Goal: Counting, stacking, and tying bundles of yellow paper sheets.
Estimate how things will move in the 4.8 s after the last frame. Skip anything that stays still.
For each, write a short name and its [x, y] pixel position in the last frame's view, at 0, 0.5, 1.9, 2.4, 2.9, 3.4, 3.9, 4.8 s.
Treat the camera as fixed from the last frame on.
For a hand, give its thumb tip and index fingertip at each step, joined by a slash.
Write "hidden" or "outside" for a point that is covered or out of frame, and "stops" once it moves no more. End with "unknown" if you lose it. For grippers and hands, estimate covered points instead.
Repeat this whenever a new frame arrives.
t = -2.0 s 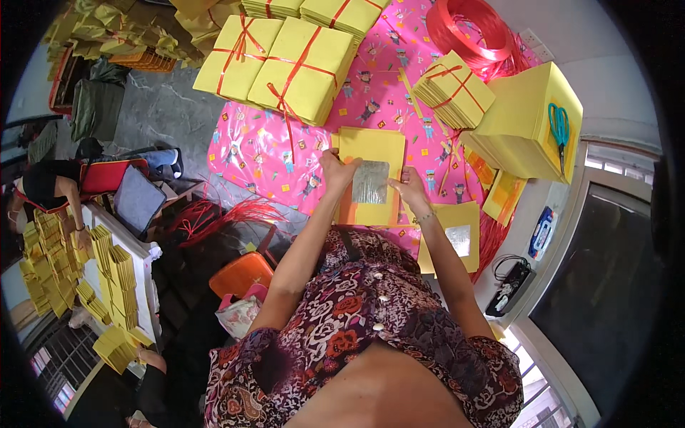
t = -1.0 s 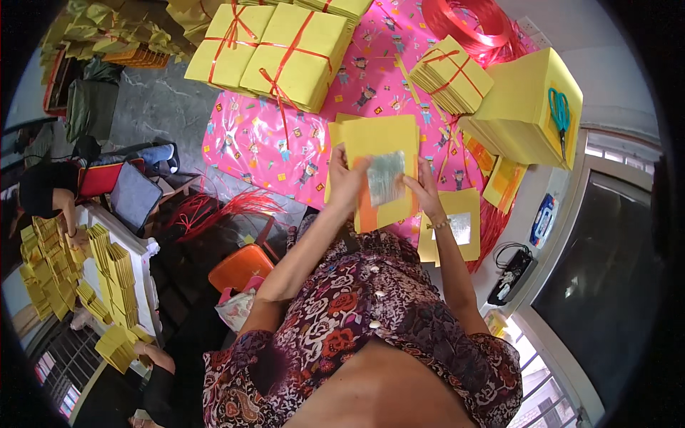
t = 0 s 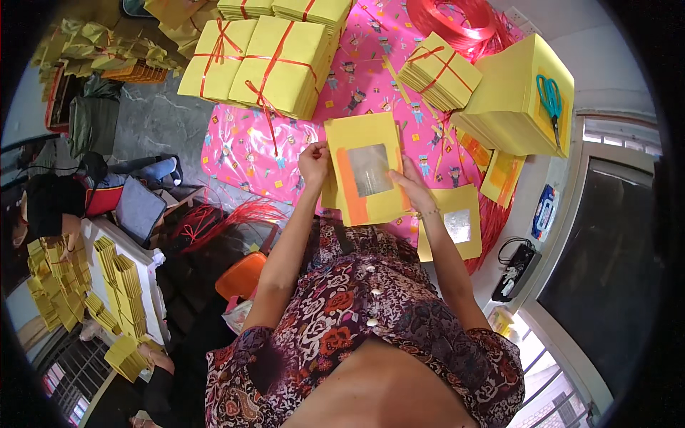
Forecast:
stack of yellow sheets with silver foil squares: [367, 169] [364, 162] [380, 193] stops
folded batch of yellow sheets: hidden hidden hidden [368, 190] [365, 179] [364, 178] [364, 178] [361, 134]
left hand: [327, 149]/[324, 144] [318, 139]/[327, 147] [356, 208]/[360, 189] [358, 199]/[353, 194] [356, 187]/[355, 185] [356, 187]/[354, 186] [357, 187]/[354, 186] [355, 148]/[354, 136]
right hand: [392, 170]/[394, 153] [375, 169]/[385, 152] [387, 205]/[387, 190] [390, 201]/[390, 192] [386, 188]/[388, 186] [383, 185]/[384, 184] [385, 186]/[386, 188] [375, 161]/[378, 154]

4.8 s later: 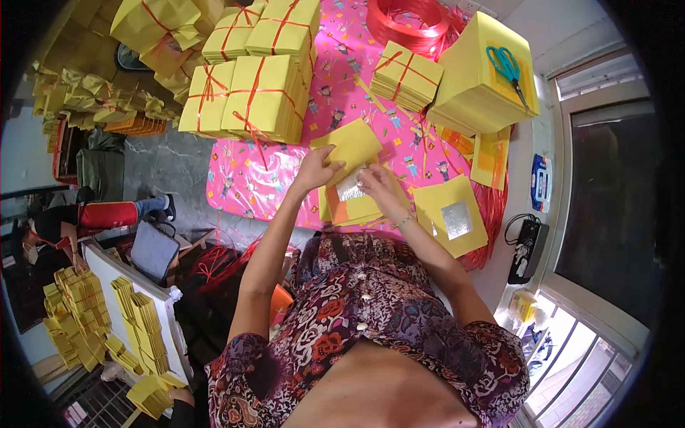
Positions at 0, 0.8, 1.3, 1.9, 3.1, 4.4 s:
folded batch of yellow sheets: [347, 149] [360, 161] [358, 167] [360, 176] [370, 166] [364, 178]
left hand: [343, 163]/[341, 152] [347, 170]/[342, 149] [347, 177]/[343, 163] [349, 182]/[347, 171] [360, 168]/[356, 149] [358, 171]/[352, 148]
right hand: [365, 173]/[368, 167] [360, 171]/[369, 150] [357, 179]/[365, 160] [359, 186]/[363, 173] [370, 174]/[370, 160] [386, 156]/[385, 157]

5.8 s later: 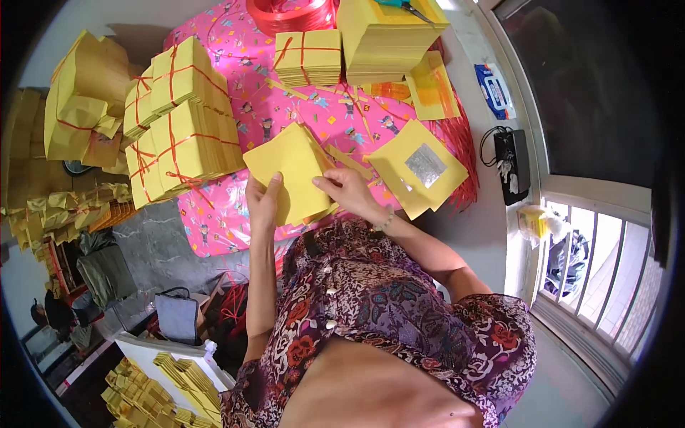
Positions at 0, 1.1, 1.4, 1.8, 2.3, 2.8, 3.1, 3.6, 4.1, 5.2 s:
folded batch of yellow sheets: [287, 175] [348, 142] [361, 143] [351, 144] stops
folded batch of yellow sheets: hidden hidden hidden hidden [327, 193] [320, 187] [314, 186] [316, 186] [306, 172] [286, 146]
left hand: [279, 174]/[272, 161] [304, 155]/[295, 142] [308, 195]/[303, 186] [327, 215]/[316, 195] [325, 212]/[315, 196] [317, 199]/[314, 199] [312, 195]/[312, 194] [312, 194]/[313, 193] [309, 189]/[302, 179] [275, 167]/[261, 152]
right hand: [315, 181]/[322, 189] [376, 135]/[377, 128] [391, 136]/[396, 130] [351, 187]/[344, 173] [345, 194]/[341, 187] [335, 185]/[337, 181] [327, 179]/[332, 177] [328, 179]/[333, 178] [320, 170]/[321, 160] [296, 163]/[299, 139]

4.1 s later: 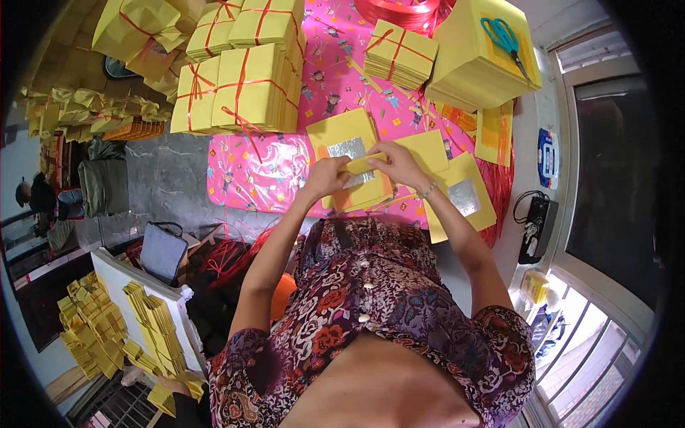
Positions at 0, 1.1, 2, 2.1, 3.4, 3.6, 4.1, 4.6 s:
folded batch of yellow sheets: [356, 160] [348, 128] [365, 161] [365, 162] [368, 159] [370, 159] [372, 163] [371, 171]
left hand: [353, 178]/[348, 165] [330, 144]/[321, 124] [355, 161]/[350, 146] [359, 163]/[352, 146] [362, 167]/[358, 155] [364, 168]/[360, 156] [364, 169]/[363, 162] [361, 177]/[363, 169]
right hand: [371, 164]/[375, 155] [353, 148]/[363, 126] [393, 151]/[382, 144] [396, 151]/[382, 145] [368, 169]/[380, 149] [367, 168]/[378, 151] [368, 171]/[375, 155] [373, 177]/[374, 165]

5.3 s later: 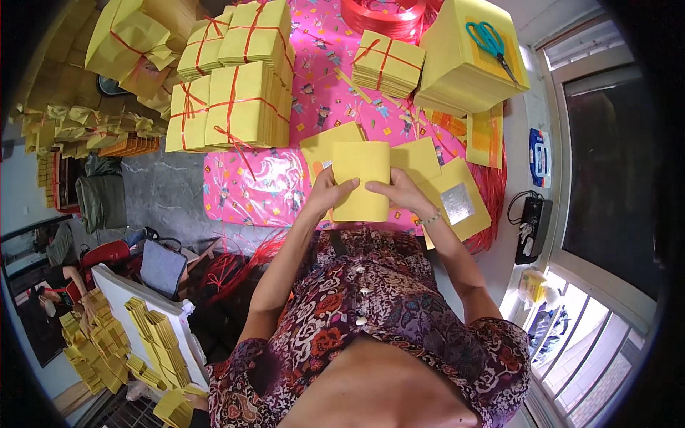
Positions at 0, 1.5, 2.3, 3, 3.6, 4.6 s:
folded batch of yellow sheets: [361, 181] [359, 173] [356, 185] [410, 159] stops
left hand: [358, 181]/[358, 169] [354, 170]/[354, 158] [352, 181]/[353, 171] [340, 172]/[337, 165] [344, 202]/[342, 193] [354, 205]/[349, 201]
right hand: [369, 185]/[366, 178] [377, 179]/[371, 183] [382, 183]/[376, 187] [437, 167]/[439, 164] [430, 171]/[439, 169] [374, 197]/[375, 193]

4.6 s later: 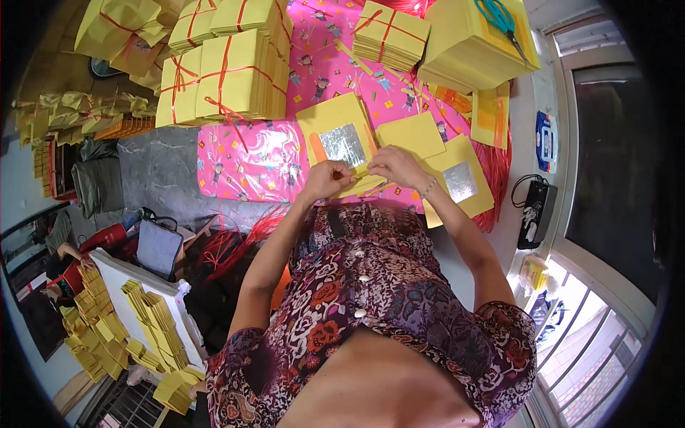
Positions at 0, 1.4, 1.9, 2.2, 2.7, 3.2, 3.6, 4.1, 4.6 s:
folded batch of yellow sheets: [359, 169] [355, 165] [350, 153] [335, 119] [338, 119] [351, 134] [357, 153] [359, 150] [362, 155]
left hand: [353, 181]/[348, 176] [351, 176]/[349, 177] [342, 174]/[341, 164] [329, 141]/[325, 125] [330, 124]/[333, 112] [340, 147]/[333, 126] [344, 156]/[343, 142] [345, 154]/[345, 142] [349, 157]/[348, 134]
right hand: [374, 173]/[376, 168] [371, 165]/[377, 166] [366, 153]/[370, 150] [366, 139]/[373, 134] [343, 119]/[340, 109] [349, 154]/[356, 128] [356, 165]/[360, 143] [355, 160]/[358, 145] [362, 160]/[361, 147]

